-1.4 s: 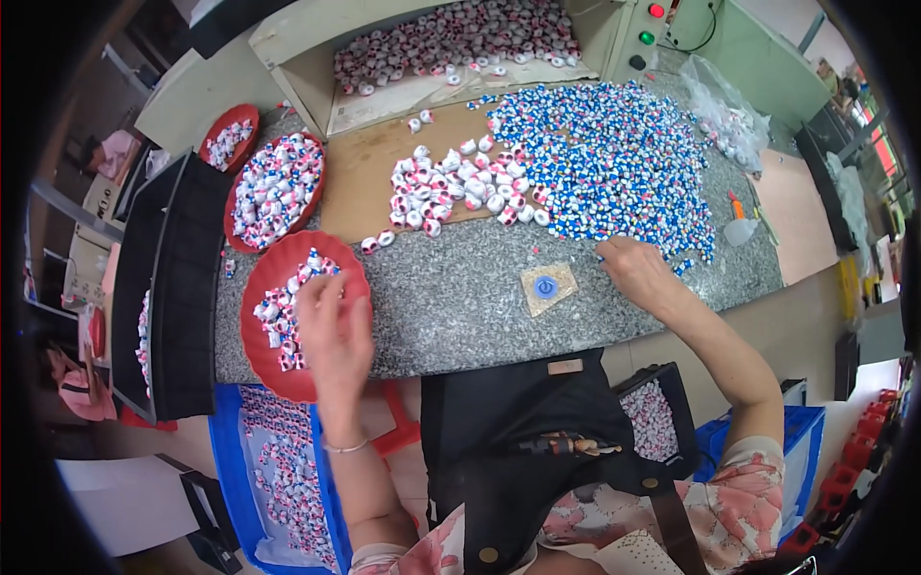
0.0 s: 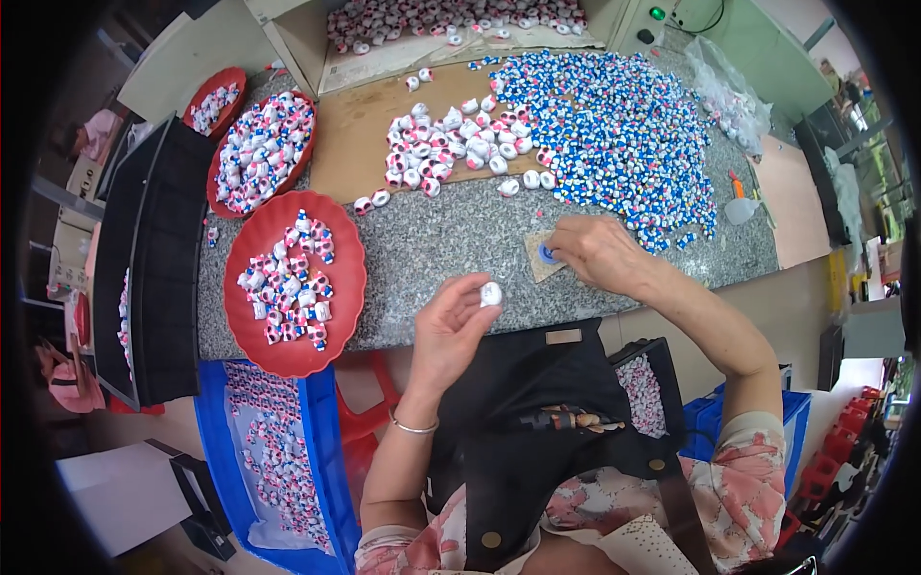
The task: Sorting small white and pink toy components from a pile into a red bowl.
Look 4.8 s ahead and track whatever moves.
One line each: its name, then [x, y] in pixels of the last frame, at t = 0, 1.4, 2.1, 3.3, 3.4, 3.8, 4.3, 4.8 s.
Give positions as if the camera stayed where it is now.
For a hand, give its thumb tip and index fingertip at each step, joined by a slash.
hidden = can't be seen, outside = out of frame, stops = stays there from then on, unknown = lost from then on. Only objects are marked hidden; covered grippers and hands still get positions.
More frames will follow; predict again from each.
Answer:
white and pink toy head: [491, 293] [527, 298] hidden hidden hidden hidden hidden hidden
white and pink toy head: [508, 187] [508, 187] [508, 187] [476, 296] [476, 300] [482, 293] [527, 281] [543, 309]
small blue toy body: hidden hidden hidden [598, 252] [577, 254] [547, 251] [548, 266] [550, 311]
left hand: [494, 310]/[489, 280] [526, 303]/[542, 288] [496, 208]/[496, 193] [484, 314]/[481, 281] [484, 314]/[481, 281] [489, 309]/[484, 279] [530, 296]/[523, 270] [539, 316]/[556, 303]
right hand: [562, 254]/[558, 249] [546, 302]/[539, 291] [608, 241]/[598, 233] [601, 257]/[597, 249] [591, 256]/[585, 251] [565, 253]/[557, 250] [556, 267]/[550, 262] [556, 321]/[549, 309]

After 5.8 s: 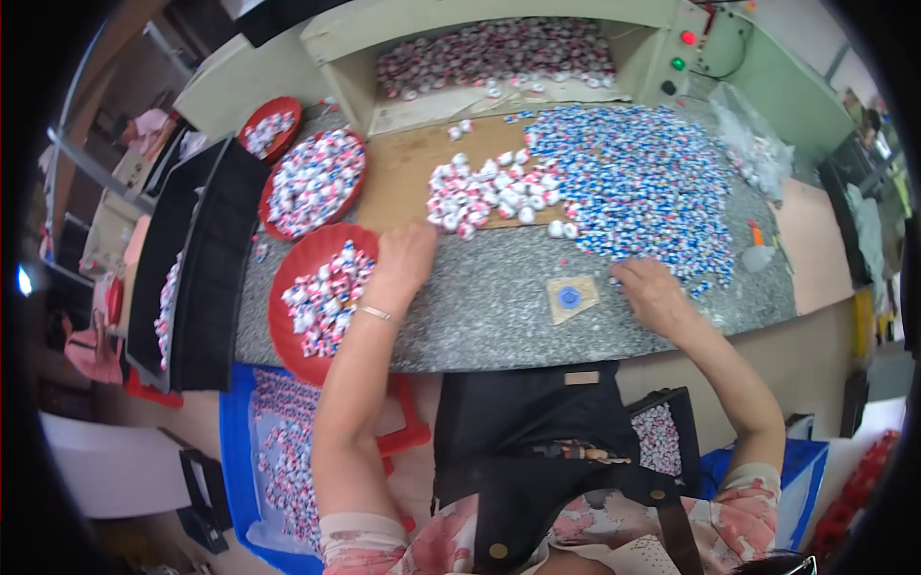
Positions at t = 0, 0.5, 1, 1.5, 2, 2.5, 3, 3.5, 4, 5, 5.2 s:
white and pink toy head: [435, 279] [468, 317] [503, 355] [508, 341] [522, 331] [554, 324] [554, 349] [351, 312] hidden hidden hidden
white and pink toy head: hidden hidden [443, 258] [443, 258] [443, 258] [443, 258] [443, 258] [443, 258] [467, 284] [521, 339] [521, 327]
small blue toy body: hidden hidden [614, 310] [572, 296] [568, 299] [565, 319] [563, 349] hidden hidden hidden hidden
left hand: [416, 246]/[421, 238] [462, 260]/[469, 235] [503, 368]/[506, 338] [505, 347]/[513, 323] [528, 350]/[527, 321] [550, 338]/[549, 313] [550, 353]/[568, 342] [360, 325]/[353, 300] [450, 269]/[447, 254] [524, 357]/[523, 325] [523, 345]/[520, 313]
right hand: [625, 290]/[614, 274] [631, 305]/[616, 293] [624, 316]/[617, 307] [581, 298]/[577, 293] [577, 303]/[574, 296] [573, 322]/[566, 319] [566, 359]/[561, 349] [602, 254]/[597, 246] [599, 266]/[594, 255] [594, 306]/[590, 297] [581, 299]/[575, 293]

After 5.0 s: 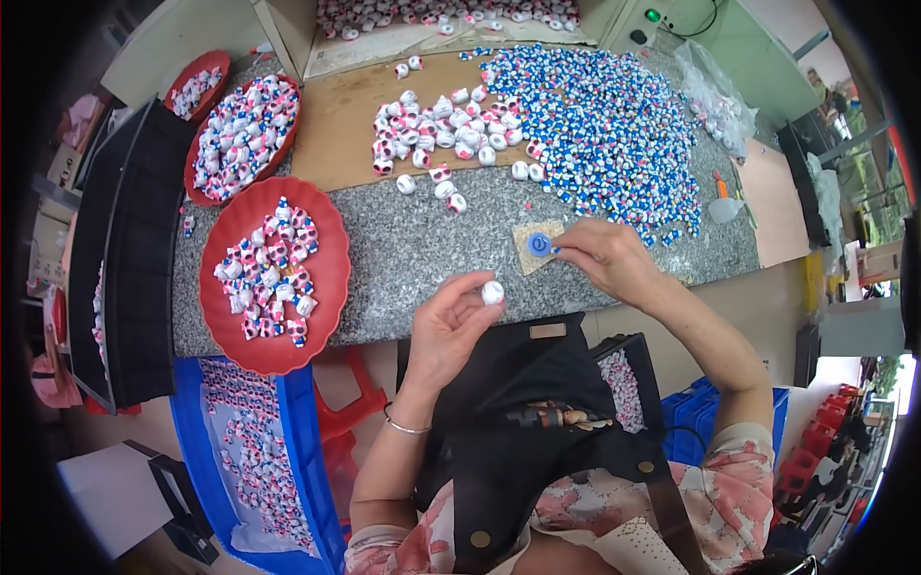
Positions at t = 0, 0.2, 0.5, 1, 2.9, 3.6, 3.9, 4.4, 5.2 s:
white and pink toy head: [492, 292] [491, 278] [474, 295] [525, 277] hidden hidden hidden hidden hidden
white and pink toy head: [456, 203] [456, 203] [456, 203] [456, 203] [464, 205] [475, 295] [486, 288] [529, 274] [356, 275]
small blue toy body: hidden hidden hidden hidden [578, 260] [540, 239] [539, 241] [541, 267] [365, 265]
left hand: [496, 311]/[492, 275] [494, 298]/[488, 261] [479, 311]/[471, 282] [521, 291]/[519, 262] [459, 219]/[467, 198] [480, 312]/[474, 279] [492, 307]/[483, 273] [523, 289]/[524, 262] [363, 285]/[361, 257]
right hand: [568, 252]/[563, 242] [551, 245]/[545, 238] [551, 247]/[548, 243] [552, 265]/[544, 260] [586, 267]/[585, 256] [550, 243]/[548, 237] [550, 247]/[545, 240] [553, 264]/[542, 260] [571, 217]/[562, 208]

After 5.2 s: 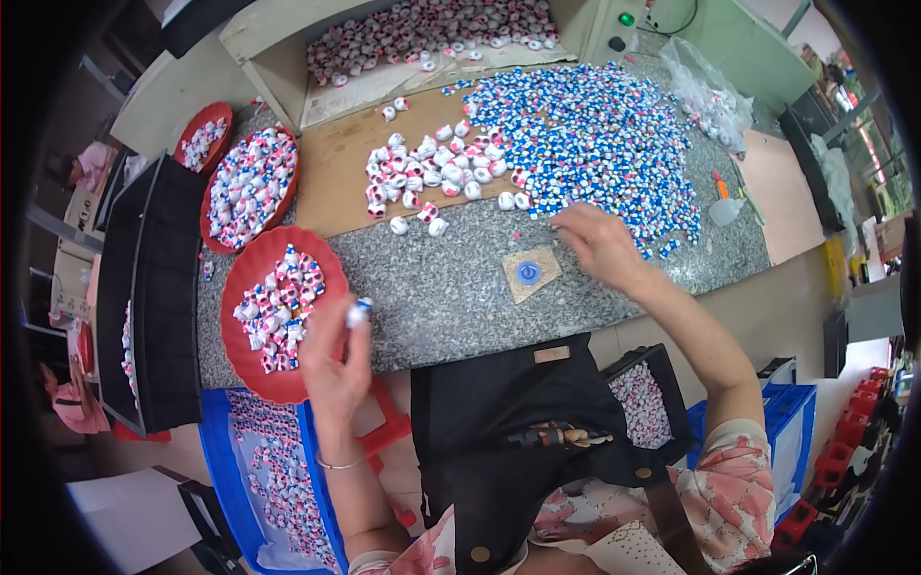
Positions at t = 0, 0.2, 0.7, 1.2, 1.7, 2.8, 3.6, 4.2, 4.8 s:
white and pink toy head: [437, 226] [437, 226] [442, 271] [448, 323] [483, 320] [516, 335] hidden hidden hidden
white and pink toy head: [427, 211] [427, 211] [427, 211] [427, 211] [427, 211] [427, 211] [427, 211] [446, 275] [465, 335]
small blue toy body: hidden hidden [581, 269] [536, 266] [527, 275] [528, 332] hidden hidden hidden
small blue toy body: hidden hidden hidden hidden hidden hidden hidden [585, 276] [548, 276]
left hand: [364, 323]/[359, 299] [373, 291]/[368, 264] [432, 236]/[440, 219] [446, 332]/[445, 309] [490, 336]/[482, 304] [515, 338]/[530, 321] [351, 303]/[343, 275] [445, 221]/[445, 202] [474, 348]/[474, 322]
right hand: [561, 242]/[551, 234] [573, 227]/[558, 221] [586, 272]/[584, 263] [546, 272]/[540, 265] [544, 275]/[538, 273] [535, 336]/[526, 327] [547, 218]/[539, 209] [596, 280]/[587, 270] [562, 280]/[553, 270]

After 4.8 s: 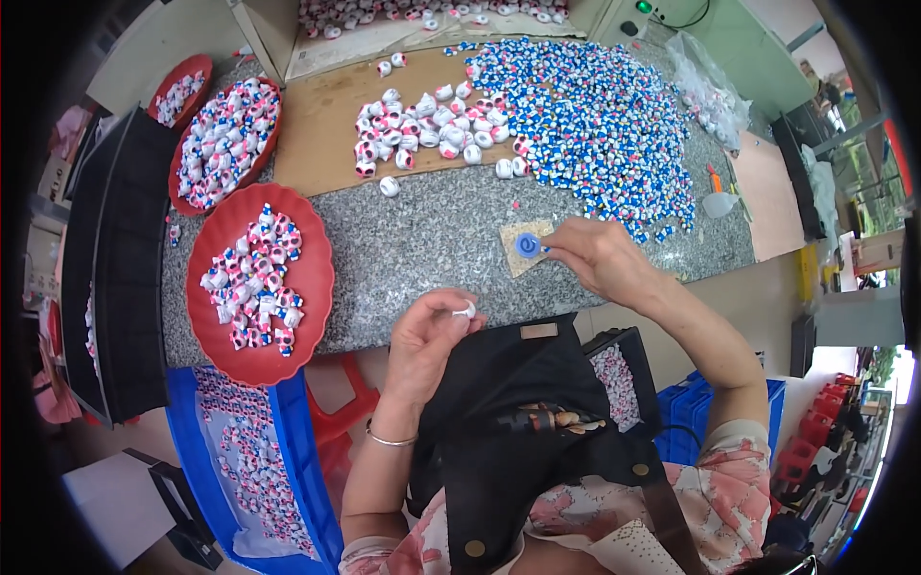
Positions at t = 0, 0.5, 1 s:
white and pink toy head: [463, 310] [476, 293] [519, 285]
small blue toy body: [544, 250] [523, 247] [528, 275]
left hand: [465, 323]/[467, 296] [482, 312]/[475, 278] [513, 298]/[512, 269]
right hand: [558, 256]/[549, 245] [537, 246]/[535, 242] [536, 277]/[527, 273]

